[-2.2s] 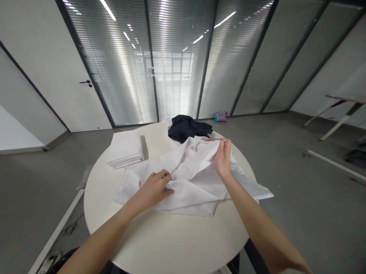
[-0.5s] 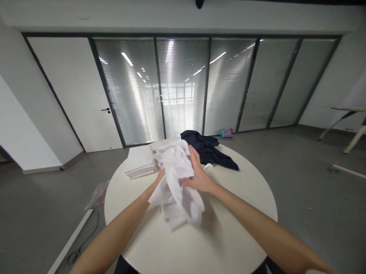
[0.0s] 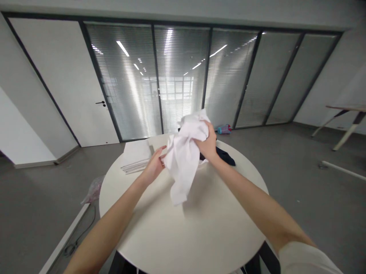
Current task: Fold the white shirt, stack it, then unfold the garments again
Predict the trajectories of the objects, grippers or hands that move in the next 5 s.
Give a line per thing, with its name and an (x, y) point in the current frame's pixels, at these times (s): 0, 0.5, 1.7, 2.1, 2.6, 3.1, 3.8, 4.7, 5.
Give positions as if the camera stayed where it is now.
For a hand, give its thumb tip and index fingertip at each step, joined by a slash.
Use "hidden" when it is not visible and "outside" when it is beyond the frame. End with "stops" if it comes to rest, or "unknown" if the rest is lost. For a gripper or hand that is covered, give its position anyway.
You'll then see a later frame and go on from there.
white shirt: (185, 151) (192, 146) (196, 146) stops
white shirt: (136, 152) (136, 152) (136, 152) (137, 152) (138, 153) (142, 155) (143, 152) stops
left hand: (164, 148)/(169, 151) (168, 164)/(168, 164) (147, 160)/(148, 155) (143, 160)/(146, 155) (142, 154)/(147, 151) (136, 159)/(142, 154) (134, 145)/(136, 143) (152, 157)/(143, 147) (152, 157)/(144, 147)
right hand: (193, 135)/(198, 121) (197, 141)/(204, 132) (185, 180)/(182, 179) stops

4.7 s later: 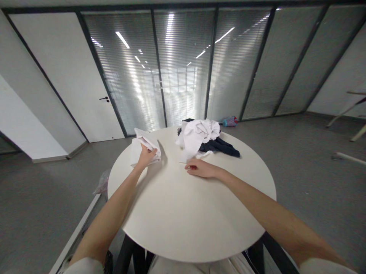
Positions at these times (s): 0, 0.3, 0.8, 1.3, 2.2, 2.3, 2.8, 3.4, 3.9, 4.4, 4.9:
white shirt: (148, 144) (147, 144) (143, 143) (157, 146) (174, 158) (174, 158) (173, 156) (183, 161) stops
left hand: (156, 150)/(147, 140) (156, 150)/(148, 140) (147, 146)/(144, 141) (160, 159)/(161, 146) (177, 178)/(186, 165) (178, 176)/(185, 165) (177, 167)/(179, 165) (177, 171)/(179, 169) (174, 170)/(175, 168) (174, 168)/(172, 162) (168, 153)/(166, 142)
right hand: (188, 172)/(186, 171) (188, 172)/(186, 171) (189, 172)/(186, 171) (188, 172)/(186, 170) (193, 152)/(194, 146) (189, 163)/(186, 154) (185, 179)/(178, 165) (229, 135)/(230, 130) (223, 139)/(216, 135) (196, 152)/(194, 143) (204, 147)/(198, 142)

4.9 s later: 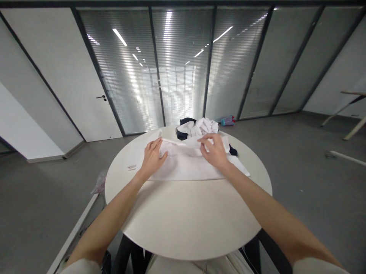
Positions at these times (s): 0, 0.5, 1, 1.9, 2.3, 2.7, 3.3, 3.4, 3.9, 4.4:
left hand: (166, 152)/(164, 141) (169, 157)/(167, 143) (172, 171)/(174, 164) (172, 171)/(174, 165) (172, 172)/(174, 165) (172, 171)/(174, 165) (173, 170)/(173, 160) (173, 170)/(173, 159) (173, 170)/(173, 162) (173, 170)/(174, 162)
right hand: (202, 145)/(196, 141) (187, 166)/(184, 161) stops

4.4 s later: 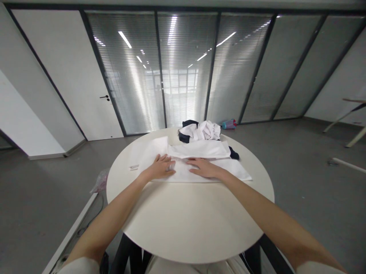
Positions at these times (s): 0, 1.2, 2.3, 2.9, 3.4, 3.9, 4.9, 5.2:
white shirt: (184, 163) (184, 163) (184, 163) (191, 178) (192, 187) (194, 188) (204, 190) (213, 172)
left hand: (174, 172)/(175, 164) (174, 172)/(175, 164) (179, 169)/(169, 174) (192, 243)/(185, 241) (175, 174)/(172, 172) (177, 180)/(179, 179) (175, 193)/(173, 166) (188, 201)/(186, 165)
right hand: (189, 170)/(185, 164) (189, 170)/(185, 164) (193, 162)/(190, 147) (193, 142)/(191, 120) (190, 173)/(194, 170) (202, 171)/(190, 169) (241, 103)/(242, 101) (268, 75)/(262, 75)

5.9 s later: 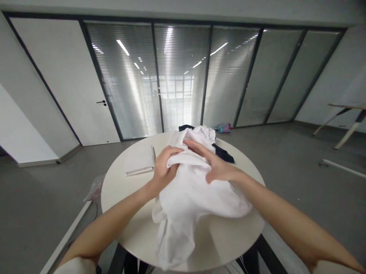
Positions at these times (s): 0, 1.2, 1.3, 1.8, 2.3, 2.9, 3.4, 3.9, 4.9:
white shirt: (192, 186) (181, 162) (182, 157) (201, 124) (197, 141) stops
white shirt: (140, 160) (140, 160) (140, 160) (140, 160) (140, 160) (140, 160) (144, 160) (155, 173) (162, 184)
left hand: (179, 158)/(182, 154) (188, 176)/(178, 154) (187, 175)/(177, 152) (184, 177)/(188, 170) (182, 174)/(184, 167) (158, 166)/(149, 154) (142, 161)/(131, 153) (146, 149)/(149, 143) (158, 167)/(161, 170)
right hand: (200, 178)/(187, 144) (176, 167)/(181, 153) (180, 158)/(184, 149) (194, 133)/(196, 119) (187, 156)/(188, 138) (181, 174)/(175, 166) (181, 179)/(176, 174) (182, 167)/(178, 161) (180, 186)/(175, 176)

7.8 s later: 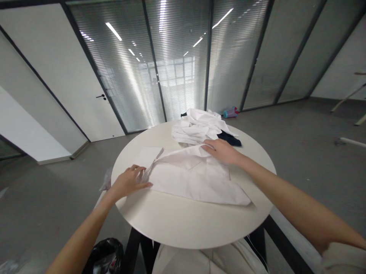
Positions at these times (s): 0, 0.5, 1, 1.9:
white shirt: (186, 174) (198, 178) (205, 180) (197, 202)
left hand: (147, 180)/(144, 170) (121, 163)/(118, 158) (171, 180)/(174, 168) (148, 187)/(154, 178)
right hand: (203, 146)/(204, 151) (228, 132)/(228, 136) (200, 168)/(193, 163) (190, 162)/(191, 164)

